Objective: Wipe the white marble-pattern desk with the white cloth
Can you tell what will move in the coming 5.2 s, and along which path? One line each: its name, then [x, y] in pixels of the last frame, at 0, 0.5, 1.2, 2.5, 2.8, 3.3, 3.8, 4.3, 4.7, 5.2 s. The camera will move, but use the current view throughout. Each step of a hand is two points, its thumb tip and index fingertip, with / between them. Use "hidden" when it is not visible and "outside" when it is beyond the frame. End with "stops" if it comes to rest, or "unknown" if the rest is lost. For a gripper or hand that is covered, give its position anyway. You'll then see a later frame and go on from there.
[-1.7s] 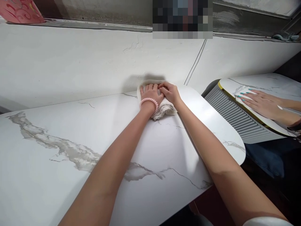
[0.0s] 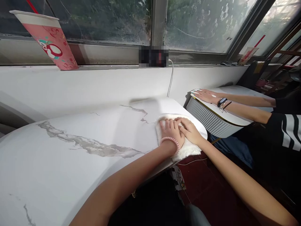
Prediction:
white cloth: [179, 136] [168, 119] [161, 105] [192, 132] [190, 130] [172, 111] [162, 105] [163, 111] [166, 132] [156, 143]
left hand: [180, 131]/[175, 121] [169, 113]/[166, 109] [164, 99]/[161, 97] [196, 126]/[189, 119] [193, 122]/[188, 116] [174, 106]/[172, 103] [163, 98]/[161, 97] [165, 104]/[162, 102] [168, 124]/[163, 117] [159, 136]/[156, 126]
right hand: [178, 126]/[176, 126] [168, 111]/[166, 111] [163, 98]/[162, 99] [193, 123]/[191, 123] [191, 119]/[189, 118] [173, 104]/[172, 105] [163, 97]/[162, 98] [164, 103]/[163, 105] [166, 122]/[164, 121] [155, 133]/[153, 132]

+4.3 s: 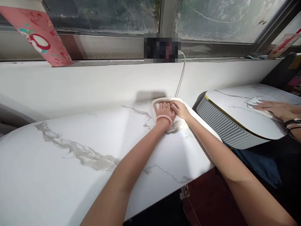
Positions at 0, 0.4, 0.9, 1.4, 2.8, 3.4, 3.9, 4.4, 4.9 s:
white cloth: [170, 114] [172, 142] [160, 157] [136, 132] [127, 131] [124, 153] [102, 177] [88, 154] [90, 130]
left hand: [172, 108]/[169, 104] [174, 133]/[169, 123] [163, 149]/[160, 134] [136, 125]/[136, 117] [128, 126]/[128, 119] [125, 145]/[127, 134] [102, 167]/[107, 149] [89, 148]/[95, 136] [87, 126]/[94, 118]
right hand: [171, 106]/[170, 107] [172, 131]/[170, 130] [159, 146]/[156, 143] [136, 123]/[133, 122] [128, 122]/[125, 123] [126, 141]/[121, 142] [101, 162]/[99, 161] [88, 142]/[85, 143] [87, 121]/[85, 121]

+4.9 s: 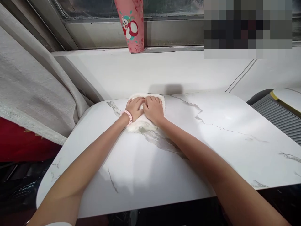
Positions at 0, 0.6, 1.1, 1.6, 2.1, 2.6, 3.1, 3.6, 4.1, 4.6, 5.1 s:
white cloth: [145, 112] [139, 107] [127, 142] [106, 184] [108, 127] [103, 111] [94, 137] [82, 185] [104, 122] [118, 115] [120, 176]
left hand: [145, 108]/[147, 103] [138, 103]/[141, 98] [125, 137]/[126, 124] [104, 172]/[109, 151] [109, 121]/[113, 113] [102, 106]/[106, 101] [92, 131]/[96, 122] [76, 173]/[78, 151] [103, 117]/[103, 112] [117, 109]/[118, 104] [119, 164]/[119, 148]
right hand: [146, 104]/[144, 104] [139, 99]/[138, 101] [125, 132]/[123, 130] [106, 173]/[98, 174] [107, 119]/[104, 122] [97, 108]/[95, 109] [86, 138]/[84, 139] [71, 189]/[72, 190] [100, 118]/[98, 122] [114, 111]/[113, 112] [120, 175]/[113, 154]

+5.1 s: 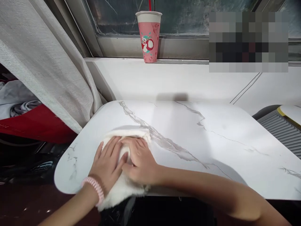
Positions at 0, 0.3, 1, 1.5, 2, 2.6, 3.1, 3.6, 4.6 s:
white cloth: [123, 164] [128, 165] [156, 109] [158, 127] [173, 172] [170, 115] [177, 111] [189, 149] [192, 118]
left hand: [123, 154]/[124, 141] [128, 156]/[130, 139] [156, 104]/[157, 100] [158, 123]/[158, 115] [170, 162]/[168, 144] [172, 110]/[171, 106] [178, 107]/[178, 102] [192, 142]/[186, 129] [195, 112]/[192, 107]
right hand: [124, 163]/[120, 144] [123, 154]/[121, 141] [155, 101]/[156, 97] [159, 121]/[157, 116] [168, 158]/[165, 145] [172, 107]/[169, 105] [179, 104]/[176, 102] [192, 138]/[186, 129] [193, 110]/[190, 107]

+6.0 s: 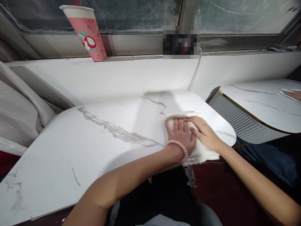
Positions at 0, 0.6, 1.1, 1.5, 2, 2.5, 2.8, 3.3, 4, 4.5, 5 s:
white cloth: [190, 139] [177, 111] [179, 100] [182, 103] [209, 127] [217, 123] [205, 113] [186, 101] [183, 98] [189, 102] [201, 115]
left hand: [194, 133]/[185, 122] [181, 105]/[176, 100] [182, 95]/[179, 93] [186, 99]/[181, 95] [214, 124]/[206, 114] [221, 120]/[216, 111] [208, 108]/[205, 102] [189, 96]/[187, 91] [187, 94]/[184, 90] [194, 99]/[188, 94] [211, 122]/[197, 105]
right hand: [190, 127]/[184, 122] [179, 104]/[175, 101] [182, 94]/[178, 92] [185, 97]/[181, 95] [212, 118]/[206, 113] [220, 115]/[214, 112] [208, 105]/[203, 103] [188, 93]/[185, 93] [186, 92]/[182, 91] [189, 98]/[186, 94] [201, 119]/[195, 102]

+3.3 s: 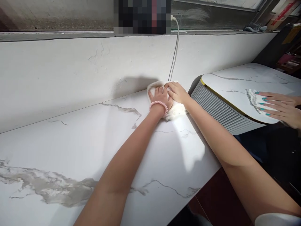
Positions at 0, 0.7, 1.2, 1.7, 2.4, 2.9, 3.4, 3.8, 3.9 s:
white cloth: [167, 100] [163, 98] [171, 103] [187, 121] [196, 139] [196, 148] [176, 139] [157, 117] [152, 110]
left hand: [170, 95]/[166, 88] [167, 93]/[162, 87] [176, 99]/[168, 91] [201, 130]/[180, 106] [214, 147]/[188, 118] [219, 164]/[191, 126] [193, 152]/[174, 121] [167, 123]/[155, 102] [160, 115]/[150, 97]
right hand: [168, 91]/[164, 90] [165, 90]/[160, 88] [171, 98]/[165, 92] [188, 127]/[179, 104] [196, 144]/[190, 117] [199, 156]/[194, 127] [177, 146]/[172, 120] [156, 116]/[153, 102] [150, 109]/[149, 96]

